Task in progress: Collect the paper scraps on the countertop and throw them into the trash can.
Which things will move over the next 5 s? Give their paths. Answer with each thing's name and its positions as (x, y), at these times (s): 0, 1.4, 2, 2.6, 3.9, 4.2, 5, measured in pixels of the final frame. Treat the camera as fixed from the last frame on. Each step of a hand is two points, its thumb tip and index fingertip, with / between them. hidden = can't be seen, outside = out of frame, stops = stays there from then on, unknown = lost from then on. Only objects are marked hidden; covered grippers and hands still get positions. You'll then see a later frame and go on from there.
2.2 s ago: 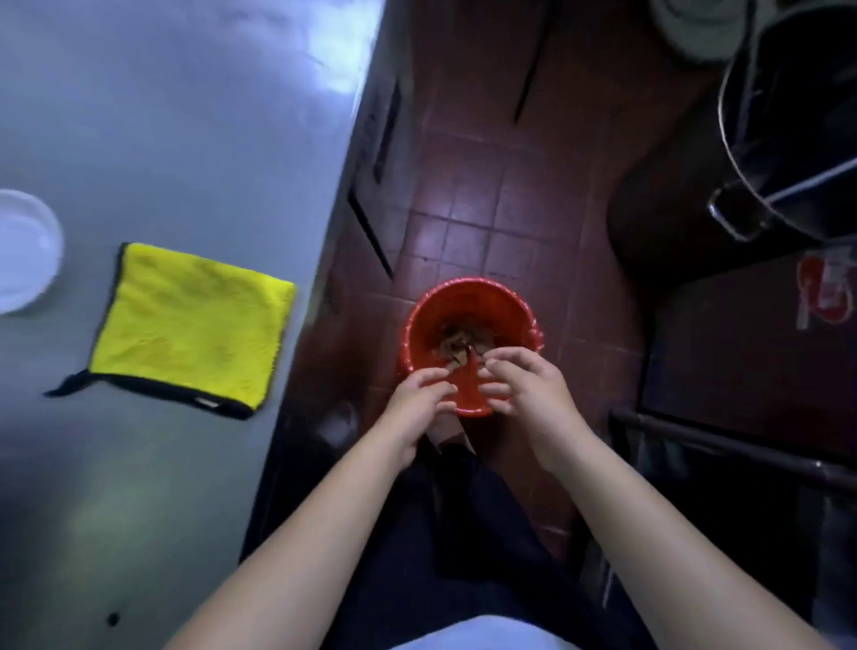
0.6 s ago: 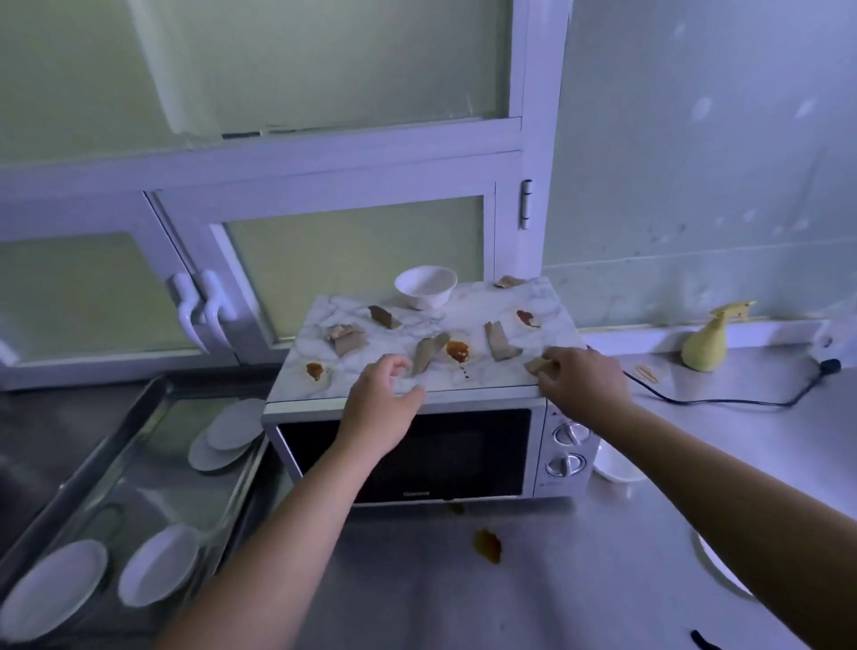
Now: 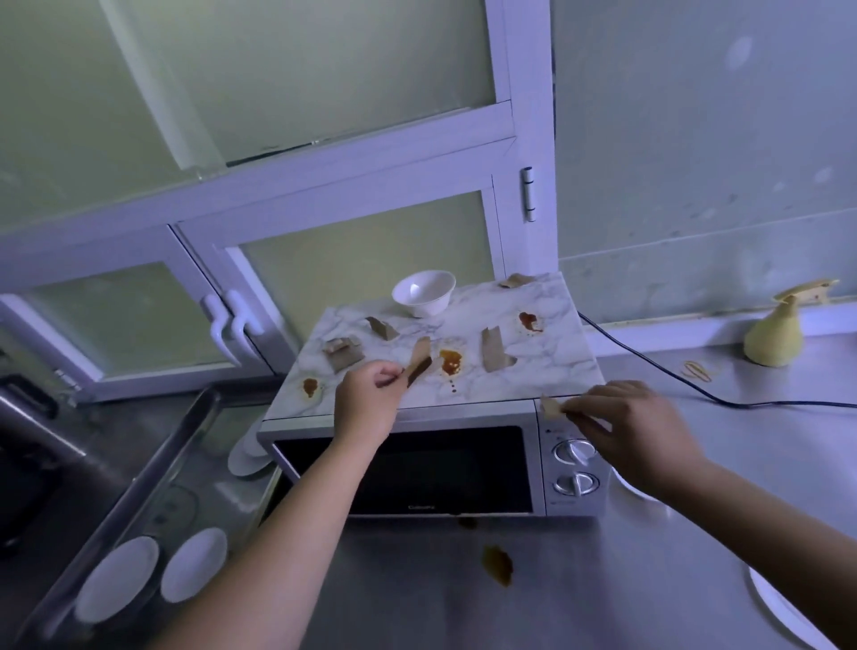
brown paper scraps: (553, 407) (438, 524) (410, 533) (242, 527) (430, 457) (552, 445) (730, 437)
long brown paper scrap: (418, 359) (470, 480) (453, 484) hidden hidden hidden hidden
folded brown paper scrap: (343, 352) (355, 352) (358, 350) (333, 464) hidden hidden hidden
dark brown paper scrap: (382, 327) (382, 327) (382, 327) (382, 327) (451, 399) hidden hidden
left hand: (404, 376)/(408, 373) (331, 353)/(350, 333) (340, 360)/(338, 352) (315, 483)/(297, 488) (439, 422)/(440, 406) (535, 441)/(531, 431) (501, 364)/(489, 350)
right hand: (574, 421)/(565, 415) (485, 545)/(468, 526) (452, 548)/(450, 525) (332, 498)/(299, 492) (461, 464)/(476, 442) (560, 458)/(556, 433) (709, 451)/(684, 433)

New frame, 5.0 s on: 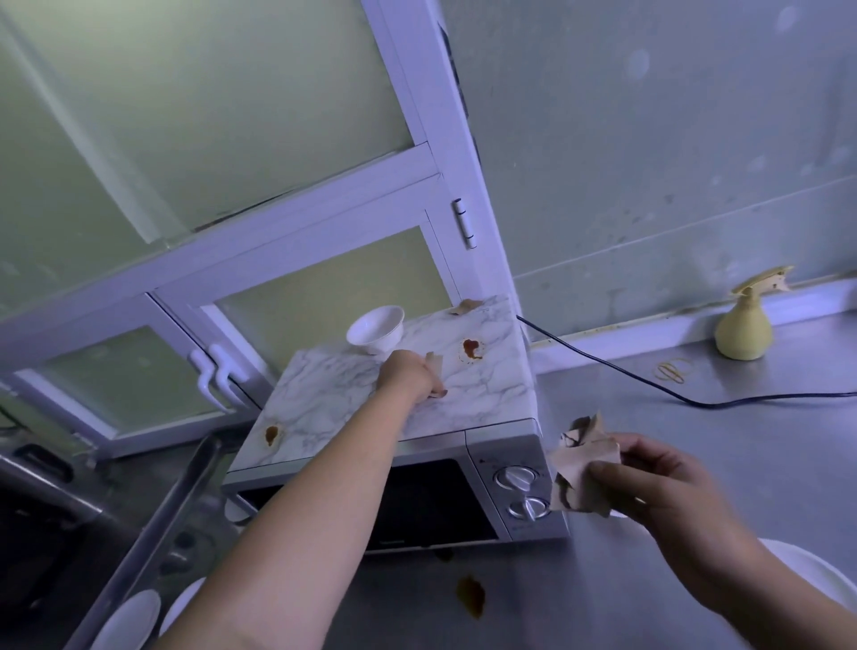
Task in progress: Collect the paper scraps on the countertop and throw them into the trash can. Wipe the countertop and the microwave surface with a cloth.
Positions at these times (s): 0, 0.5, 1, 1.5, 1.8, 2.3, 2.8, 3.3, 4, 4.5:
brown paper scraps: (583, 468) (540, 419) (540, 415) (621, 432) (629, 445) (613, 600) outside outside outside outside
brown paper strip: (435, 371) (497, 380) hidden hidden hidden hidden hidden hidden hidden hidden
left hand: (440, 395)/(430, 382) (484, 412)/(482, 397) (512, 424)/(523, 399) (467, 302)/(467, 289) (459, 301)/(470, 297) outside outside outside outside outside
right hand: (598, 476)/(582, 458) (544, 432)/(544, 421) (548, 402)/(527, 383) (620, 392)/(607, 384) (622, 407)/(608, 393) outside/(534, 647) outside unknown

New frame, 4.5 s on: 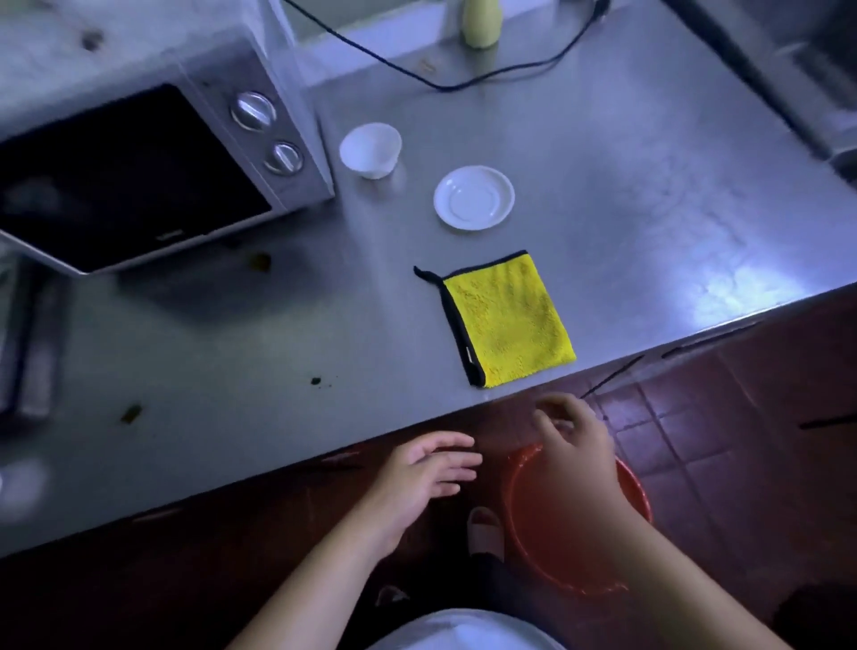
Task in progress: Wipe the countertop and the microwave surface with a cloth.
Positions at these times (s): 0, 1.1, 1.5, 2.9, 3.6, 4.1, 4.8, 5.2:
yellow cloth with black trim: (506, 320) (433, 390) (384, 406) (404, 359) (317, 431) (351, 380) (326, 285) (312, 275)
left hand: (452, 459)/(473, 445) (236, 476)/(247, 460) (249, 521)/(267, 432) (210, 438)/(209, 415) (195, 477)/(189, 436) (101, 432)/(115, 406) (82, 380)/(73, 363) (82, 377)/(71, 362)
right hand: (536, 416)/(532, 404) (395, 432)/(407, 408) (361, 421)/(349, 410) (357, 310)/(350, 326) (261, 476)/(246, 431) (314, 362)/(299, 363) (292, 275)/(287, 278) (240, 277)/(274, 254)

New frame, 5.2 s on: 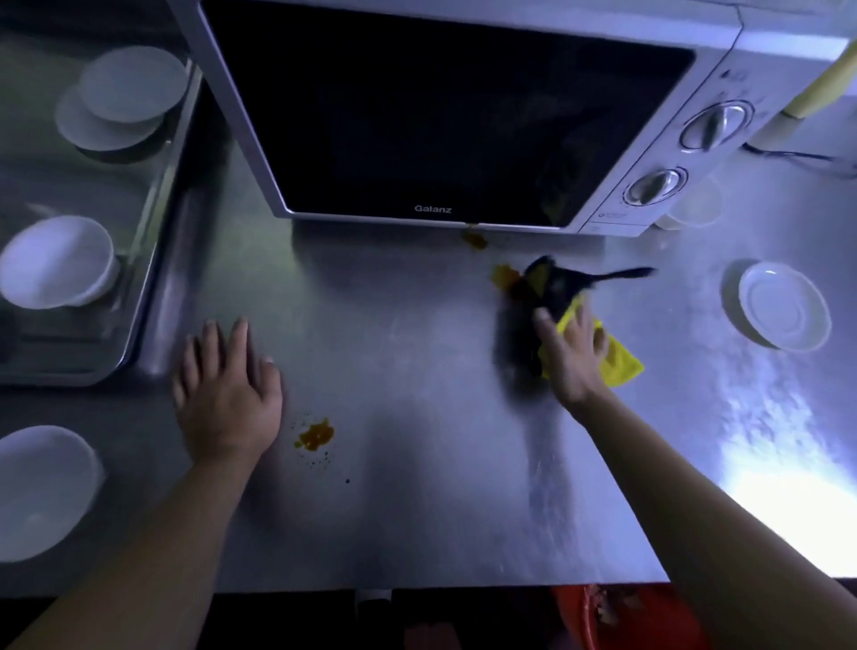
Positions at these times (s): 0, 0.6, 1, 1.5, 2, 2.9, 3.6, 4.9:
yellow cloth with black trim: (576, 326) (455, 266) (402, 378) (387, 260) (291, 378) (393, 644) outside (483, 462)
left hand: (260, 360)/(235, 326) (257, 359)/(232, 325) (251, 362)/(234, 325) (247, 363)/(231, 324) (184, 371)/(188, 339) outside/(285, 624) outside/(682, 603) (418, 457)/(424, 359)
right hand: (535, 315)/(553, 287) (406, 281)/(442, 231) (399, 421)/(377, 367) (349, 270)/(357, 234) (268, 411)/(247, 368) (401, 647)/(386, 625) outside (538, 465)/(514, 419)

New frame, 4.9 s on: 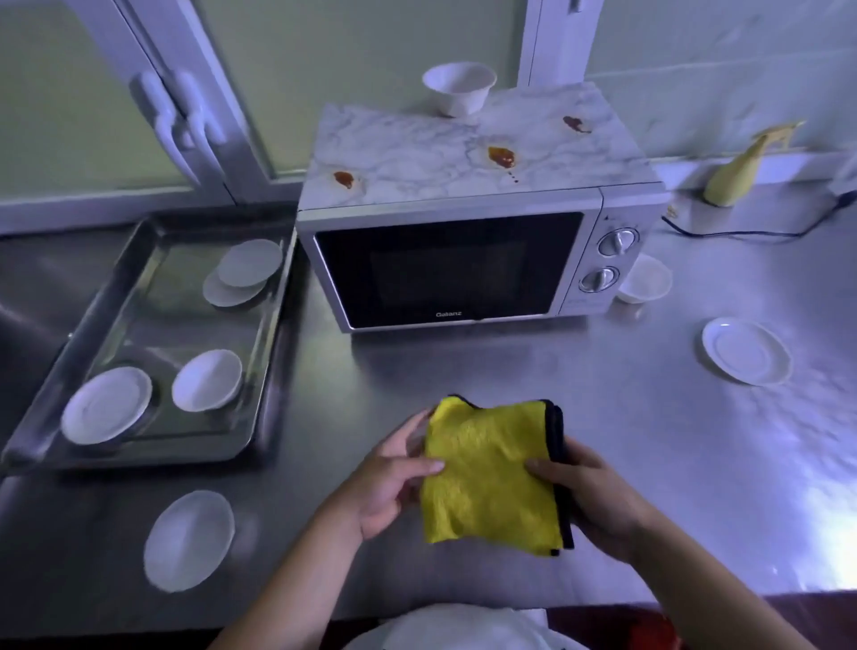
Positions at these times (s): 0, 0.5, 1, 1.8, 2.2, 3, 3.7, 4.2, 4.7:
yellow cloth with black trim: (493, 473) (486, 476) (585, 371) (620, 71) (580, 88) (609, 159) (568, 107) (541, 96) (535, 116)
left hand: (449, 470)/(449, 412) (429, 415)/(462, 409) (558, 309)/(601, 220) (435, 160)/(423, 148) (437, 163)/(425, 152) stops
right hand: (527, 468)/(510, 443) (555, 464)/(523, 449) (576, 314)/(526, 324) (604, 90)/(590, 63) (535, 86)/(533, 81) (548, 163)/(550, 133) (533, 95)/(537, 90) (523, 87)/(516, 85) (512, 123)/(504, 103)

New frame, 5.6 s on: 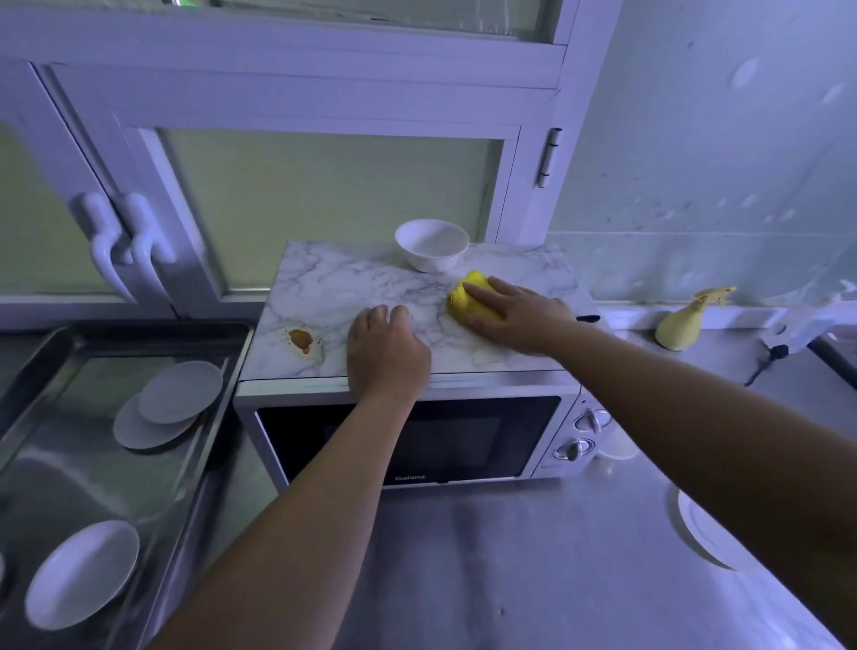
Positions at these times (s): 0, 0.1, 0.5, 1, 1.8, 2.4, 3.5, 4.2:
yellow cloth with black trim: (495, 304) (502, 292) (511, 254) (490, 313) (626, 576) (506, 344) (365, 333) (297, 346)
left hand: (400, 332)/(398, 313) (400, 331)/(400, 314) (399, 330)/(401, 310) (395, 336)/(398, 310) (488, 552)/(512, 512) (235, 382)/(213, 360) (245, 394)/(256, 358) (253, 386)/(252, 369)
right hand: (464, 315)/(468, 281) (474, 301)/(479, 271) (486, 259)/(488, 238) (460, 341)/(457, 291) (627, 586)/(604, 575) (508, 351)/(495, 317) (337, 350)/(341, 309) (268, 367)/(263, 331)

